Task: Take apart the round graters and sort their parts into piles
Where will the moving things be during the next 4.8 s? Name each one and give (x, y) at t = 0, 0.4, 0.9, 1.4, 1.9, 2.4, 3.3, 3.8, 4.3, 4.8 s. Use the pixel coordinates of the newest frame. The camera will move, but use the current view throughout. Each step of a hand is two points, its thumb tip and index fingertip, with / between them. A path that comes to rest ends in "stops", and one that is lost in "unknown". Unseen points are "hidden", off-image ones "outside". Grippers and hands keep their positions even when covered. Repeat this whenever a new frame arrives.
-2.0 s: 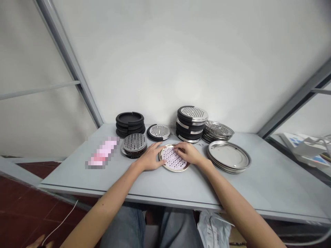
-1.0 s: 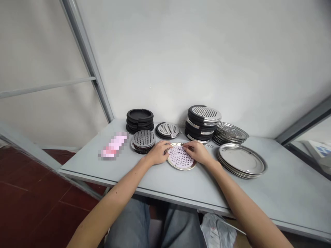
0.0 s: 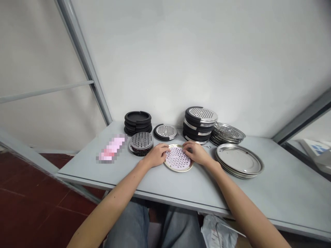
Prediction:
left hand: (164, 153)/(172, 152) (164, 153)/(172, 152) (164, 152)/(171, 151) (164, 152)/(171, 152) (163, 152)/(171, 150) (163, 152)/(171, 142) (163, 152)/(171, 147) (166, 151)/(173, 145) stops

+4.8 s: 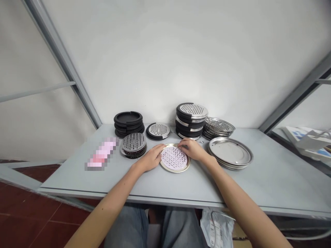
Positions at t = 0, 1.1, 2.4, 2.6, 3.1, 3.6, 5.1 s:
right hand: (181, 147)/(177, 148) (180, 149)/(178, 150) (180, 149)/(178, 150) (180, 149)/(178, 150) (180, 149)/(178, 150) (180, 150)/(178, 151) (175, 150)/(172, 153)

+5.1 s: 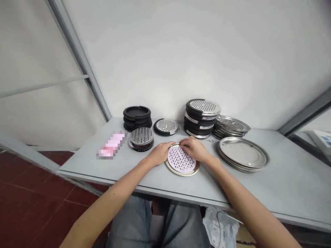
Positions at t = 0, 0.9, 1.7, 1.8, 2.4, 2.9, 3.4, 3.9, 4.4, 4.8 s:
pink perforated grater disc: (182, 158) (181, 159) (179, 148) (180, 150) (180, 150) (182, 152) (184, 147) (190, 140) (185, 138) (185, 140)
shiny gold metal plate: (183, 161) (182, 161) (181, 155) (182, 156) (183, 156) (189, 156) stops
left hand: (168, 150)/(178, 143) (166, 150)/(177, 144) (179, 159)/(175, 137) (179, 162)/(176, 137) (178, 163)/(177, 138) (177, 166)/(178, 139) (178, 161)/(177, 135) (176, 157)/(178, 144) (178, 153)/(176, 134) (190, 157)/(184, 125)
right hand: (183, 146)/(180, 149) (182, 146)/(179, 147) (186, 140)/(184, 141) (187, 140)/(185, 140) (187, 140)/(183, 139) (188, 141)/(186, 137) (191, 136)/(189, 132) (198, 131)/(198, 128) (195, 132)/(194, 127) (195, 134)/(193, 128)

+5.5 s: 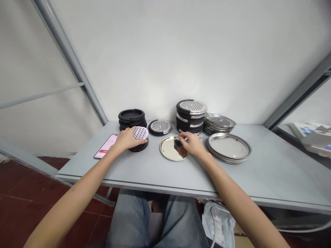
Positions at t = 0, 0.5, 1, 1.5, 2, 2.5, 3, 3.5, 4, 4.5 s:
shiny gold metal plate: (174, 148) (175, 148) (175, 148) (222, 135) (228, 144) stops
black round grater holder: (158, 130) (158, 130) (158, 130) (158, 130) (158, 130) (158, 130) (158, 130) (158, 130) (158, 131) (165, 143)
silver round metal grater: (160, 126) (160, 126) (160, 126) (160, 126) (160, 126) (160, 126) (160, 126) (160, 126) (161, 127) (167, 138)
left hand: (147, 141)/(137, 128) (147, 141)/(136, 128) (146, 142)/(135, 127) (166, 156)/(172, 149) (176, 155)/(179, 157) (175, 152)/(174, 152) (169, 146)/(168, 148) (168, 145)/(167, 147) (163, 143)/(164, 144) (165, 149)/(167, 141)
right hand: (181, 138)/(178, 138) (180, 141)/(179, 138) (184, 137)/(181, 135) (243, 135)/(243, 133) (250, 144)/(248, 143) (224, 128)/(224, 124) (217, 125)/(216, 124) (197, 113)/(195, 105) (164, 141)/(161, 133) (173, 149)/(170, 140)

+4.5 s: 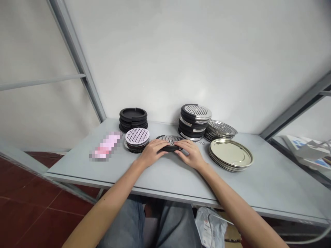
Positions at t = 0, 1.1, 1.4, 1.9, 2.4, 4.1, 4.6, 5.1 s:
black round grater holder: (169, 146) (163, 147) (150, 138) (128, 114) (120, 107) (131, 112) stops
silver round metal grater: (170, 141) (181, 140) (182, 137) (172, 146) stops
left hand: (168, 153)/(171, 144) (155, 153)/(155, 142) (144, 146)/(143, 134) (124, 122)/(122, 116) (111, 111)/(111, 109) unknown
right hand: (176, 152)/(174, 143) (199, 137)/(191, 134) (197, 135)/(193, 132) (176, 159)/(173, 156) (175, 156)/(171, 154) (139, 117)/(144, 112) stops

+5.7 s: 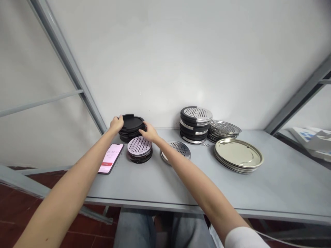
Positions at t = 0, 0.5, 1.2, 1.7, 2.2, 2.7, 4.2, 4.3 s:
left hand: (121, 116)/(120, 119) (144, 124)/(148, 124) (181, 168)/(174, 144) (180, 160)/(175, 146) (178, 169)/(176, 149) (178, 160)/(176, 146) (175, 154)/(174, 144) (174, 153)/(174, 143)
right hand: (139, 130)/(142, 122) (168, 133)/(165, 132) (183, 148)/(181, 141) (183, 162)/(177, 149) (182, 167)/(176, 152) (182, 158)/(178, 150) (180, 155)/(178, 145) (182, 153)/(179, 143)

